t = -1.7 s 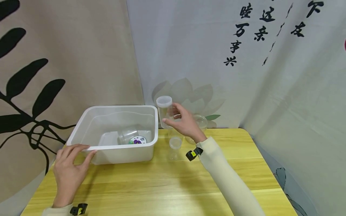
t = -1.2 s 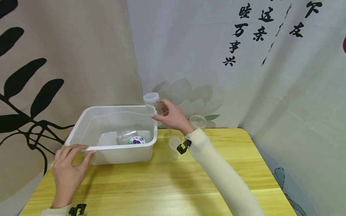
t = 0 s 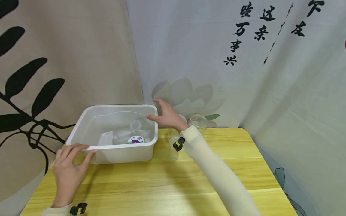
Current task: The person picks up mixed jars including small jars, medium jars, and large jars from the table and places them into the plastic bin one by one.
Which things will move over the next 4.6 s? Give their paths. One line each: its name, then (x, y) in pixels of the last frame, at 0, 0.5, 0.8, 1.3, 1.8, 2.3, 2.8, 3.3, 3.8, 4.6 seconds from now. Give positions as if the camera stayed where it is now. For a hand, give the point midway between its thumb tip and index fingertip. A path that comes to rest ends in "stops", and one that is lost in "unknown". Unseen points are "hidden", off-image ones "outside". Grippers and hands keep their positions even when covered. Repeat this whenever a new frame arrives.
right hand: (147, 107) (152, 111) (156, 115) (163, 121) (169, 127) (175, 132) (176, 139) (171, 146) (171, 148) (169, 144)

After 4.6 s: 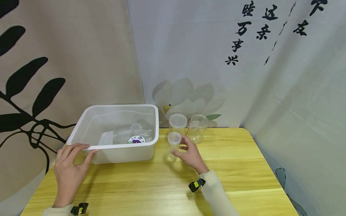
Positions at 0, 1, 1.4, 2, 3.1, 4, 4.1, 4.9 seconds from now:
small clear jar with frosted lid: (174, 145) (169, 130) (165, 122) (152, 116) (128, 118) (119, 133) stops
right hand: (170, 144) (165, 130) (161, 122) (149, 116) (125, 119) (127, 120) (129, 120) (148, 117)

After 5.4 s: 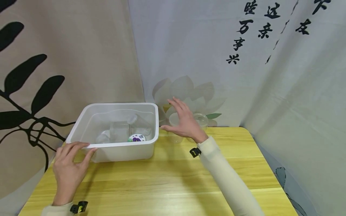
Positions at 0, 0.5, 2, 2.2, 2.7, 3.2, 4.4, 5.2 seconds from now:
right hand: (161, 114) (176, 114) (198, 120) (197, 123) (195, 127) (195, 127) (197, 128) (197, 125)

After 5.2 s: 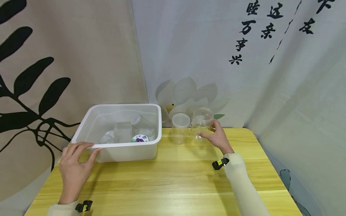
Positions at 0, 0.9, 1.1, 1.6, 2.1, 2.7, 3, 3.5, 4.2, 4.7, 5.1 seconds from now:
large clear jar with transparent lid: (202, 124) (199, 118) (198, 117) (190, 112) (181, 109) (173, 108) (167, 106) (152, 103) (129, 128) stops
right hand: (200, 125) (197, 120) (196, 119) (188, 114) (180, 111) (171, 110) (165, 108) (153, 105) (144, 108) (153, 108) (161, 110)

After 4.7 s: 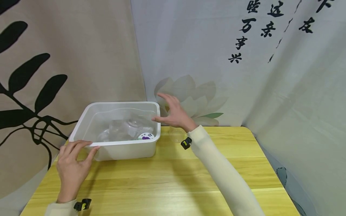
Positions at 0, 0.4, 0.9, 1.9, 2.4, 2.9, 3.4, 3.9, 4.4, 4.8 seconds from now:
medium clear jar with wide frosted lid: (178, 129) (178, 129) (178, 129) (178, 129) (178, 128) (177, 127) (177, 125) (178, 120) (177, 114) (174, 108)
right hand: (152, 106) (160, 109) (168, 111) (178, 118) (176, 125) (175, 126) (176, 124) (177, 120) (176, 114) (172, 109)

